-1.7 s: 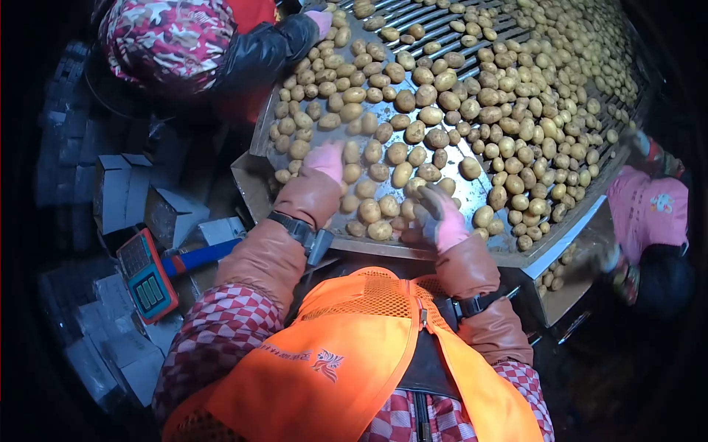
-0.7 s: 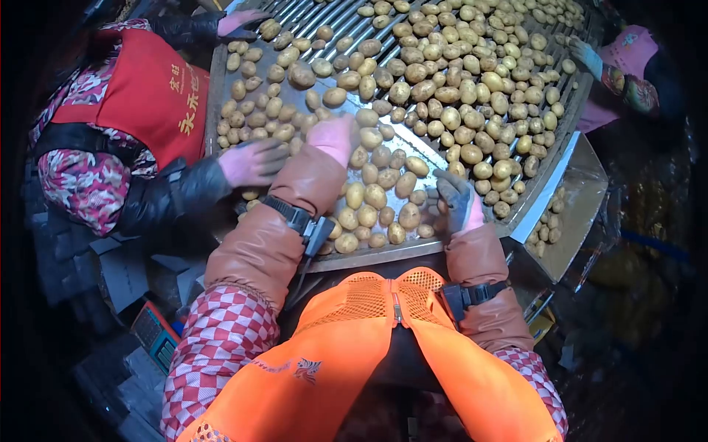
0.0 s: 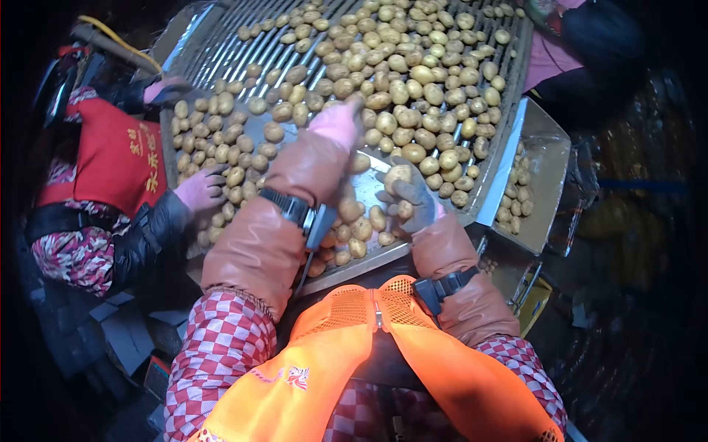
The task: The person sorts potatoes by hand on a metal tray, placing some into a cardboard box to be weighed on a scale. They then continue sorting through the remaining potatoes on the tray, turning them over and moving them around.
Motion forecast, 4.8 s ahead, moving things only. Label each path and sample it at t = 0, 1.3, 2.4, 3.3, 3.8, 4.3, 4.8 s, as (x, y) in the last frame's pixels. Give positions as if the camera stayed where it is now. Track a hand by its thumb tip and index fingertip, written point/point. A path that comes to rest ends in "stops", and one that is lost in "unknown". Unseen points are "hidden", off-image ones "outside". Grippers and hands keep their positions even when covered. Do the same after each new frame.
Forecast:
handful of potatoes: (400, 190) (499, 225) hidden hidden hidden hidden hidden
left hand: (360, 119)/(359, 106) (349, 211)/(348, 181) (276, 253)/(261, 234) (251, 223)/(246, 203) (251, 262)/(246, 245) (278, 237)/(275, 210) (294, 173)/(277, 154)
right hand: (404, 182)/(398, 160) (513, 212)/(503, 206) (384, 220)/(385, 204) (317, 235)/(304, 226) (321, 214)/(312, 188) (323, 231)/(312, 212) (358, 199)/(340, 191)

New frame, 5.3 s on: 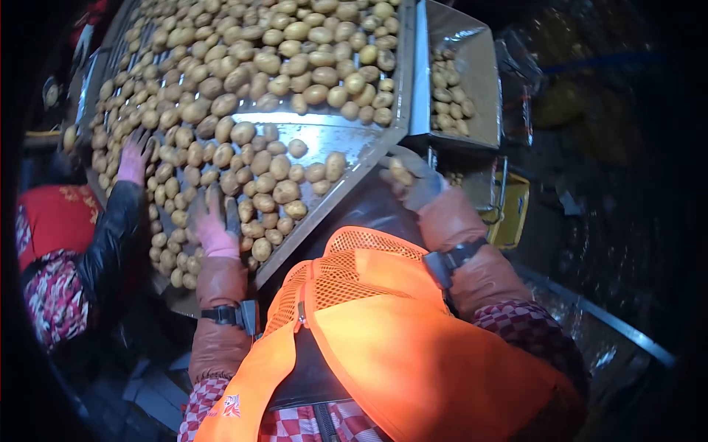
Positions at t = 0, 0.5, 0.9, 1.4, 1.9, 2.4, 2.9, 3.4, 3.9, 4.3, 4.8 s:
handful of potatoes: hidden hidden hidden hidden (330, 108) (327, 122) (324, 137) (315, 147) (440, 161) hidden hidden
left hand: (232, 204)/(216, 185) (238, 214)/(223, 194) (221, 233)/(209, 223) (227, 216)/(217, 206) (238, 183)/(236, 162) (233, 200)/(228, 191) (274, 155)/(265, 139) (293, 147)/(281, 131) (175, 188)/(161, 180) (227, 230)/(200, 213) (233, 233)/(210, 216)
right hand: (408, 162)/(396, 150) (454, 153)/(440, 144) (297, 194)/(289, 178) (248, 141)/(258, 119) (336, 86)/(317, 91) (276, 149)/(281, 130) (340, 119)/(315, 115) (318, 127)/(293, 127) (447, 148)/(434, 140) (432, 148)/(428, 135) (287, 168)/(281, 145)

